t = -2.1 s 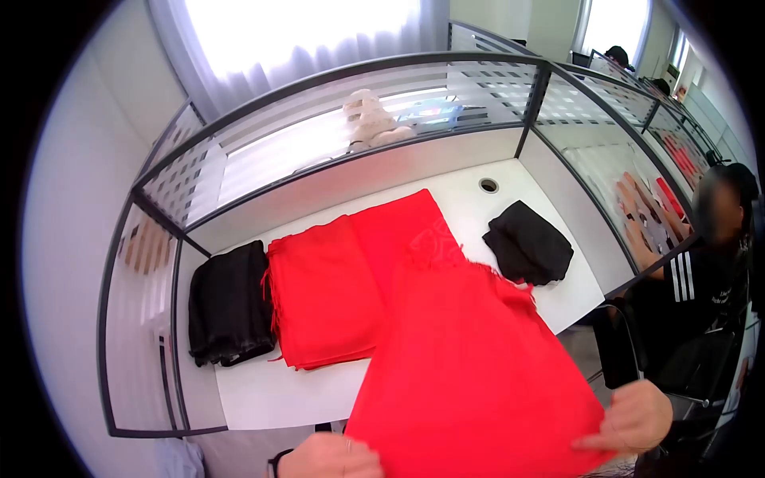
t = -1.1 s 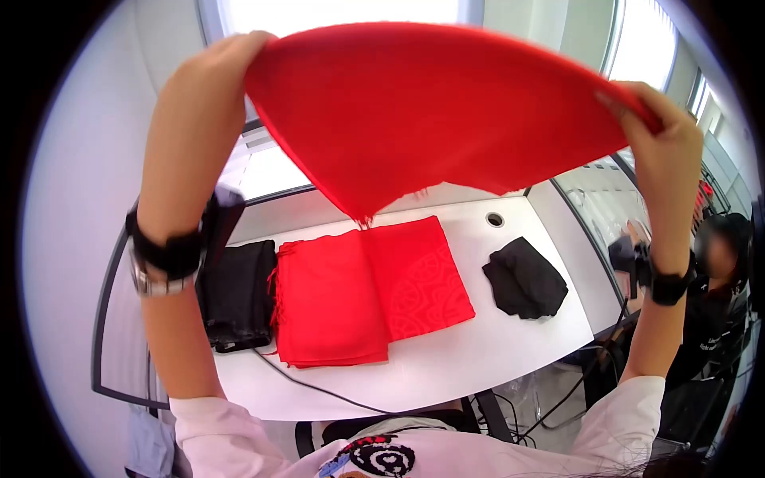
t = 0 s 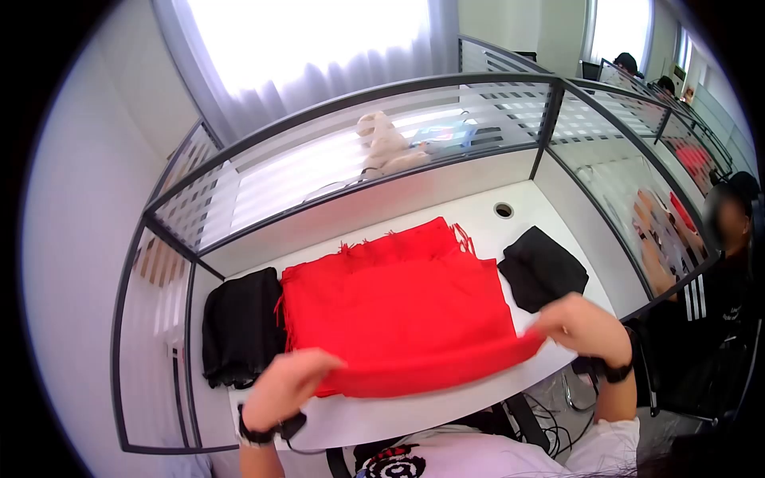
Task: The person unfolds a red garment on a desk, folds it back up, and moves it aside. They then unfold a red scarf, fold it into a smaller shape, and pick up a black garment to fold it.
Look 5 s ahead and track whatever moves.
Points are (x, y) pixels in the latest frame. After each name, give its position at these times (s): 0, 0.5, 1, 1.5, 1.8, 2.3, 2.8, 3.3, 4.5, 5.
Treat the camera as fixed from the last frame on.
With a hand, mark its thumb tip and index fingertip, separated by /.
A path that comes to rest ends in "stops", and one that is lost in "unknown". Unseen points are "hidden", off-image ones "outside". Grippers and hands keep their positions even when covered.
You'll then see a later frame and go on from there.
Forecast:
red fringed scarf: (424, 317) (422, 285) (417, 290) (472, 381) (522, 316) (429, 306) (428, 305) (438, 247) stops
red fringed scarf: (313, 313) (313, 313) (313, 313) (313, 313) (313, 313) (313, 313) (313, 313) (313, 313) (313, 313) (352, 301)
left hand: (325, 369)/(341, 360) (346, 322)/(344, 299) (362, 347)/(368, 330) (342, 409)/(358, 390) (429, 392)/(426, 378) (422, 352)/(428, 355) (411, 356)/(414, 376) (395, 320)/(384, 313) (355, 246)/(350, 241) (330, 266)/(320, 256)
right hand: (541, 332)/(533, 328) (497, 316)/(491, 282) (504, 321)/(496, 306) (593, 312)/(584, 307) (563, 201)/(556, 193) (368, 237)/(364, 239) (363, 239)/(363, 238) (379, 214)/(373, 208) (385, 230)/(378, 230) (367, 260)/(369, 254)

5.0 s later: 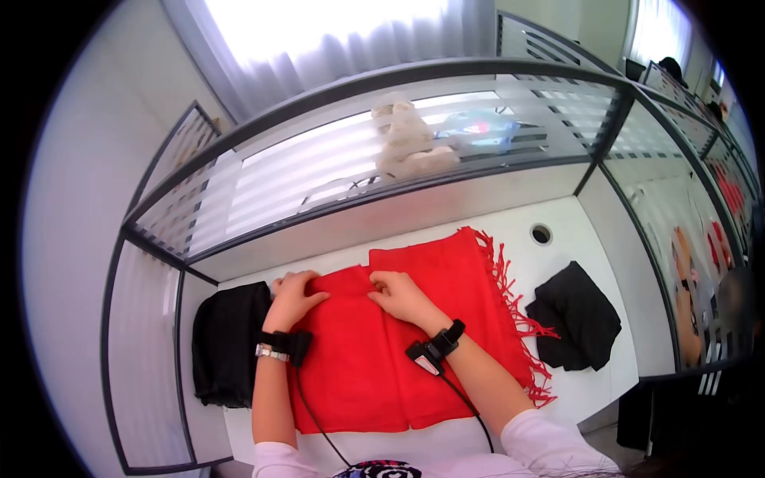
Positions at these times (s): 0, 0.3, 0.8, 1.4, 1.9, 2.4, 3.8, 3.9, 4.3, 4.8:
red fringed scarf: (347, 349) (339, 350) (338, 337) (346, 336) (329, 337) stops
left hand: (326, 293)/(316, 278) (297, 301)/(291, 286) (291, 271)/(283, 267) (349, 347)/(335, 299) (392, 302)/(370, 269) (400, 298)/(377, 264) (374, 280)/(373, 260) (367, 277)/(367, 258) (377, 284)/(367, 259) (387, 284)/(366, 256)
right hand: (370, 292)/(372, 283) (363, 296)/(363, 286) (358, 263)/(368, 266) (376, 246)/(371, 245) (403, 227)/(395, 224) (408, 227)/(401, 223) (408, 226)/(402, 223) (408, 226)/(402, 223) (414, 223)/(407, 221) (414, 226)/(398, 223)

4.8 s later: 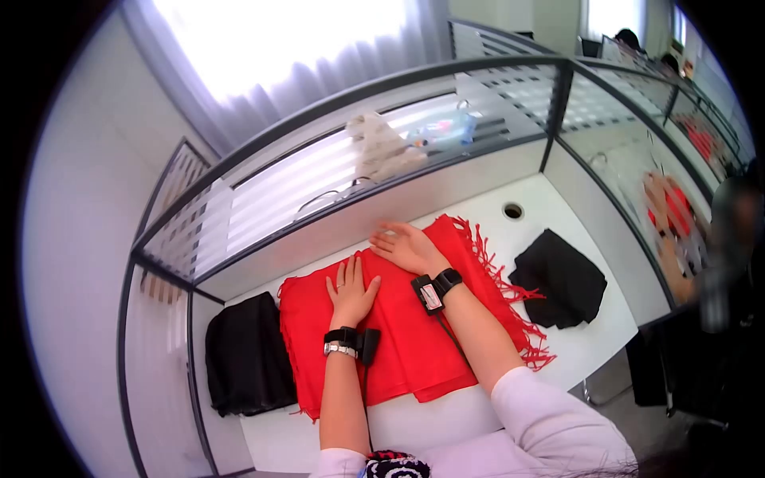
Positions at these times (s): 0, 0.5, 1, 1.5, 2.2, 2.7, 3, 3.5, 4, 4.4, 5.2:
red fringed scarf: (329, 332) (329, 332) (329, 332) (329, 332) (334, 339) (377, 303) (499, 294) (507, 266) (504, 304) (506, 304) (485, 315)
red cloth with printed emblem: hidden hidden hidden hidden hidden hidden (448, 296) (457, 290) (450, 300) (449, 301) (429, 306)
left hand: (379, 276)/(356, 254) (380, 279)/(355, 256) (414, 427)/(400, 396) (293, 414)/(300, 407) (307, 389)/(297, 377) (390, 346)/(389, 318) (495, 351)/(504, 330) (516, 338)/(512, 313) (415, 339)/(391, 321) (464, 391)/(415, 348) (389, 381)/(382, 352)
right hand: (395, 219)/(380, 219) (428, 275)/(406, 275) (433, 273)/(410, 280) (441, 263)/(418, 269) (503, 219)/(492, 212) (503, 218)/(492, 212) (503, 217)/(493, 212) (506, 213)/(495, 207) (467, 247)/(468, 242) (465, 248)/(461, 237) (460, 251)/(457, 246)

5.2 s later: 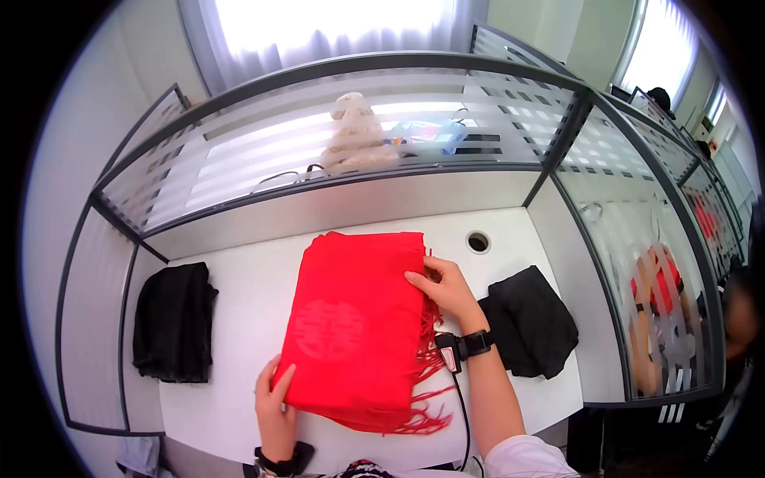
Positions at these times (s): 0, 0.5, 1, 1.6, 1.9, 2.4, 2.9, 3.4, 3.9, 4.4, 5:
red fringed scarf: (424, 347) (421, 345) (423, 342) (409, 352) (409, 352) (409, 352) (409, 352) (409, 352) (386, 328) (389, 328) (383, 337)
red cloth with printed emblem: (356, 325) (350, 330) (350, 326) (353, 322) (349, 322) (353, 323) (342, 326) (326, 322) (298, 315) (297, 316) (293, 323)
left hand: (296, 392)/(293, 361) (283, 390)/(277, 357) (300, 398)/(290, 353) (357, 403)/(356, 373) (397, 364)/(383, 322) (378, 398)/(381, 369) (383, 438)/(399, 415) (358, 409)/(332, 357) (267, 351)/(272, 339) (262, 352)/(272, 338) (262, 345)/(272, 330)
right hand: (408, 271)/(408, 265) (414, 260)/(411, 270) (411, 285)/(406, 278) (411, 284)/(410, 275) (416, 277)/(407, 280) (422, 300)/(406, 305) (395, 324)/(381, 332) (375, 344)/(354, 349) (330, 405)/(328, 372) (300, 389)/(303, 363) (382, 350)/(369, 348)

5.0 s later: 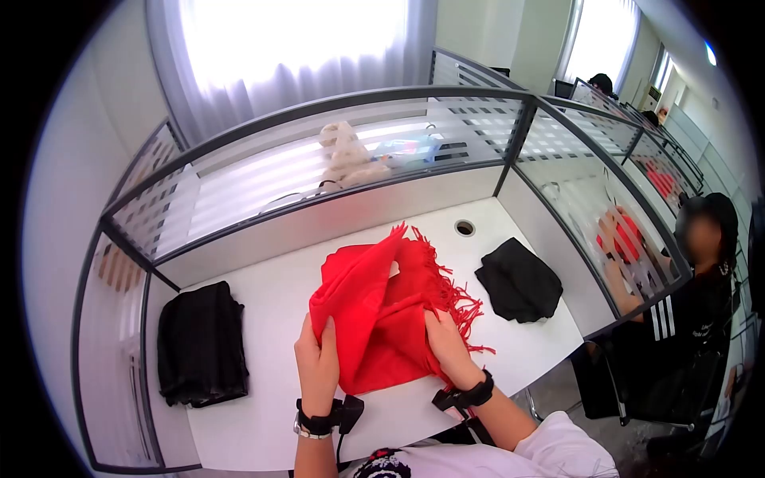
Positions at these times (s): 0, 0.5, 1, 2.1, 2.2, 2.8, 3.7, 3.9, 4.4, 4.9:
red fringed scarf: (400, 323) (400, 314) (483, 289) (570, 290) (466, 291) (391, 321) stops
red cloth with printed emblem: (353, 293) (336, 298) (364, 307) (322, 355) (286, 360) (455, 452) (663, 441) (669, 383) hidden hidden
left hand: (330, 315)/(332, 305) (308, 315)/(311, 299) (376, 341)/(373, 321) (287, 386)/(279, 336) (273, 411)/(259, 358) (378, 471)/(414, 467) (274, 381)/(279, 375) (269, 380)/(273, 374) (307, 387)/(314, 386) (220, 458)/(234, 470)
right hand: (420, 308)/(407, 312) (432, 310)/(415, 305) (519, 282)/(513, 260) (578, 289)/(560, 259) (463, 357)/(441, 323) (495, 446)/(454, 425) (698, 388)/(699, 397) (680, 330)/(683, 331) (643, 312)/(637, 304) (519, 308)/(529, 278)

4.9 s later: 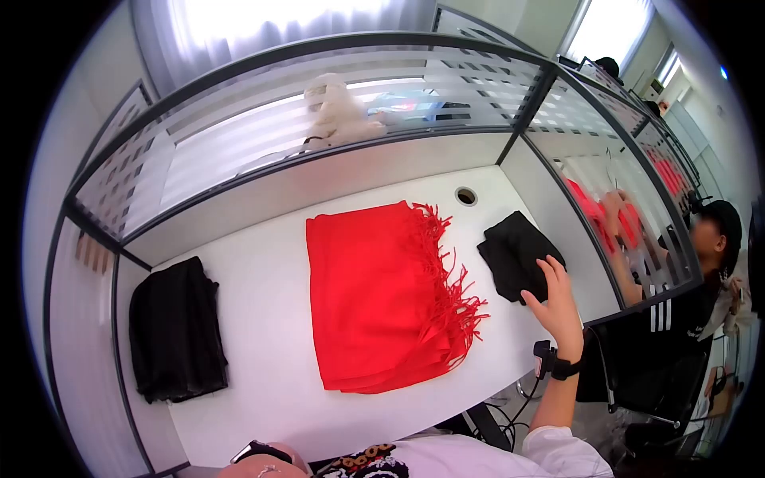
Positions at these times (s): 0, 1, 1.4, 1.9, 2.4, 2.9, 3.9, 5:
red fringed scarf: (382, 299) (348, 320) (333, 338) stops
small black garment: (520, 257) (402, 255) (375, 261) (371, 266) (372, 271) (380, 261) (389, 261) (397, 253)
left hand: outside (211, 421)/(228, 423) (233, 459)/(260, 428) (121, 335)/(130, 326) (231, 262)/(251, 248) (353, 231)/(336, 221) (359, 225)/(356, 224) (372, 231)/(365, 222)
right hand: (526, 291)/(540, 260) (403, 297)/(389, 254) (372, 302)/(352, 260) (374, 269)/(372, 238) (411, 245)/(418, 230) (413, 231)/(414, 220) (418, 216)/(421, 206) (427, 202)/(431, 198)

